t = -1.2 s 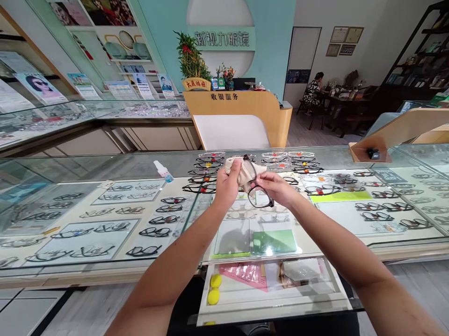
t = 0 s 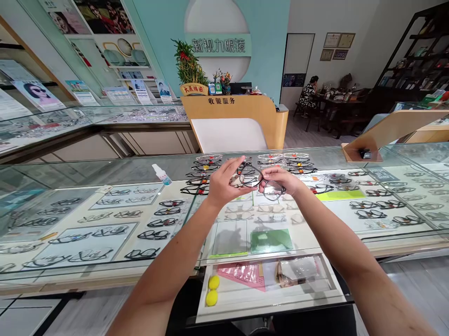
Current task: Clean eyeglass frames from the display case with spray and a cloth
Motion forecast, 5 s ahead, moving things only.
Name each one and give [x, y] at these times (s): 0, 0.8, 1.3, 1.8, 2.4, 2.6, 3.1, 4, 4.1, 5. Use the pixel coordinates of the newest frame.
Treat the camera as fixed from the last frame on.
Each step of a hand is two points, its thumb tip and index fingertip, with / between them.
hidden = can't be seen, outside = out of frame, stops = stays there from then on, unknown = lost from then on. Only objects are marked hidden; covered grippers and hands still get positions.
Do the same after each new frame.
black-framed eyeglasses: [260, 182] [232, 72] [239, 87] [243, 91] [246, 93] [243, 94] [240, 96] [244, 93] [244, 93] [241, 88]
beige cleaning cloth: [234, 178] [182, 115] [193, 119] [203, 122] [201, 118] [199, 117] [199, 116] [197, 121] [198, 120] [197, 117]
left hand: [257, 189]/[245, 160] [229, 98]/[159, 41] [235, 107]/[189, 66] [239, 112]/[207, 81] [236, 108]/[207, 79] [236, 108]/[203, 75] [234, 106]/[201, 69] [230, 111]/[208, 81] [229, 111]/[207, 81] [228, 107]/[203, 76]
right hand: [263, 177]/[264, 182] [275, 122]/[316, 32] [266, 117]/[292, 59] [266, 115]/[287, 66] [270, 114]/[285, 77] [268, 117]/[279, 83] [263, 121]/[273, 95] [264, 112]/[284, 68] [263, 113]/[284, 65] [263, 113]/[282, 74]

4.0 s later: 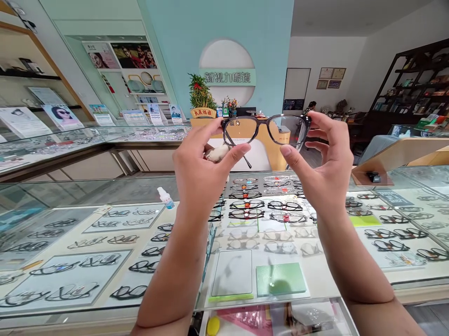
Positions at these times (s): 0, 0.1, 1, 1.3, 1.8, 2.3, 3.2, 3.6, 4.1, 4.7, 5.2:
black-framed eyeglasses: [265, 130] [265, 130] [263, 126] [262, 126] [256, 128] [268, 127] [254, 135] [263, 137] [269, 135] stops
beige cleaning cloth: [217, 154] [217, 153] [217, 151] [216, 150] [216, 150] [227, 151] [225, 158] [230, 159] stops
left hand: [249, 145]/[230, 118] [248, 145]/[229, 118] [249, 142]/[226, 114] [247, 144]/[222, 110] [252, 146]/[218, 106] [250, 147]/[231, 115] [246, 149]/[205, 120] [259, 157]/[218, 121] [263, 150]/[226, 111] [267, 153]/[226, 112] [265, 154]/[222, 113]
right hand: [285, 148]/[306, 110] [284, 149]/[307, 108] [285, 149]/[304, 115] [280, 151]/[303, 111] [278, 152]/[290, 119] [282, 149]/[309, 108] [292, 146]/[300, 108] [312, 131]/[299, 123] [313, 130]/[300, 125] [313, 132]/[303, 118] [310, 129]/[307, 135]

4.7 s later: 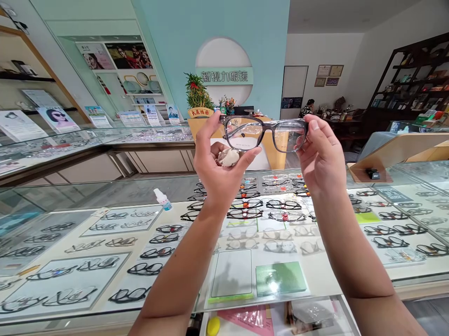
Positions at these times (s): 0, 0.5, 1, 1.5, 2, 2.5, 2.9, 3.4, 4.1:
black-framed eyeglasses: [265, 133] [262, 135] [260, 131] [261, 135] [266, 131] [281, 189] [282, 193] [280, 197] [279, 197]
beige cleaning cloth: [228, 157] [227, 159] [234, 164] [246, 175] [252, 179] [236, 170] [239, 174] [241, 176] [246, 175]
left hand: [262, 152]/[219, 110] [259, 152]/[215, 111] [245, 135]/[221, 126] [247, 138]/[267, 149] [261, 137]/[266, 158] [251, 139]/[243, 153] [253, 143]/[244, 155] [258, 145]/[249, 158] [264, 149]/[254, 159]
right hand: [310, 129]/[299, 115] [305, 126]/[303, 132] [316, 125]/[294, 124] [263, 158]/[260, 152] [265, 158]/[271, 158] [278, 188]/[278, 187] [284, 197]/[281, 196] [282, 195]/[281, 199] [276, 188]/[278, 195]

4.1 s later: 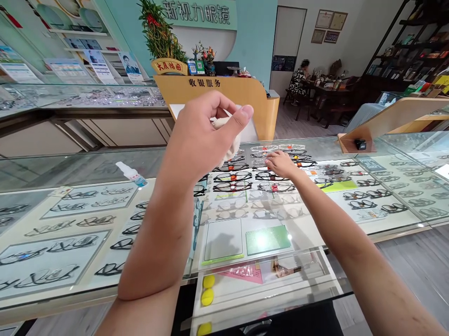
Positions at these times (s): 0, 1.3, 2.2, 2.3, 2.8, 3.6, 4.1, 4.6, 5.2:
beige cleaning cloth: [229, 141] [239, 162] [232, 154] [224, 151] [221, 147] [238, 175] [228, 155] [141, 192] [135, 187]
clear-framed eyeglasses: [267, 155] [263, 133] [279, 142] [278, 142] [283, 131] [295, 124] [293, 127] [287, 132] [292, 131]
small white spray bottle: [131, 175] [131, 175] [131, 175] [131, 175] [131, 175] [131, 175] [131, 175] [125, 176] [123, 170]
left hand: [254, 104]/[239, 121] [271, 143]/[261, 143] [257, 136]/[245, 144] [248, 128]/[237, 138] [220, 89]/[246, 113] [267, 166]/[268, 151] [234, 133]/[220, 119] [131, 169]/[130, 171] [135, 167]/[133, 168]
right hand: [265, 160]/[266, 168] [271, 150]/[263, 140] [282, 144]/[282, 149] [281, 146]/[282, 152] [290, 140]/[285, 144] [292, 136]/[285, 139] [295, 131]/[292, 134] [291, 135]/[288, 137] [293, 137]/[290, 138]

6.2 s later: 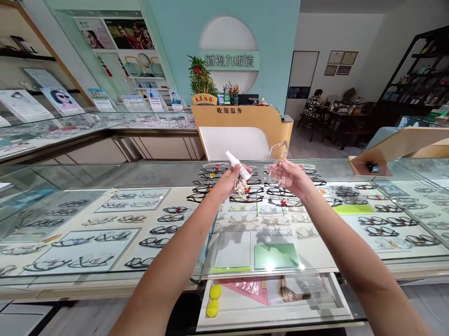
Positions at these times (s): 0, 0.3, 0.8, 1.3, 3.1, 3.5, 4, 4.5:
beige cleaning cloth: [241, 187] [239, 187] [235, 192] hidden hidden [162, 165] [246, 177] [251, 179]
clear-framed eyeglasses: [279, 161] [278, 159] [273, 169] [263, 175] [272, 169] [273, 167] [276, 165] [271, 169]
small white spray bottle: [239, 166] [237, 167] [234, 176] [243, 178] hidden hidden [185, 178] [185, 178]
left hand: [240, 164]/[246, 169] [244, 165]/[244, 167] [219, 153]/[238, 182] [246, 167]/[244, 189] unknown
right hand: [282, 162]/[280, 165] [275, 160]/[276, 164] [267, 173]/[270, 176] [258, 181]/[261, 184] [273, 169]/[272, 171] [274, 168]/[274, 170] [275, 168]/[275, 172] [267, 172]/[271, 177]

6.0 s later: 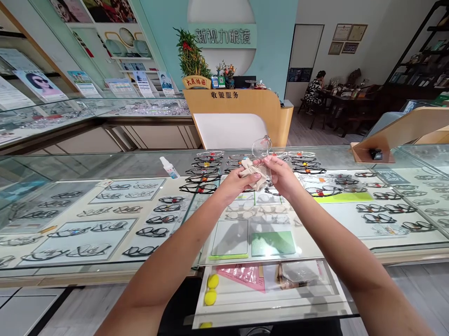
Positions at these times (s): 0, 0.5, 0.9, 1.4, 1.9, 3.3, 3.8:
left hand: [263, 175]/[260, 171] [263, 180]/[262, 174] [265, 178]/[262, 174] [264, 174]/[262, 172] [264, 177]/[262, 174] [258, 167]/[259, 169] [262, 170]/[262, 168]
right hand: [264, 158]/[263, 164] [263, 159]/[260, 163] [263, 158]/[255, 162] [263, 158]/[260, 165] [263, 158]/[259, 164] [254, 170]/[260, 167] [263, 159]/[263, 165]

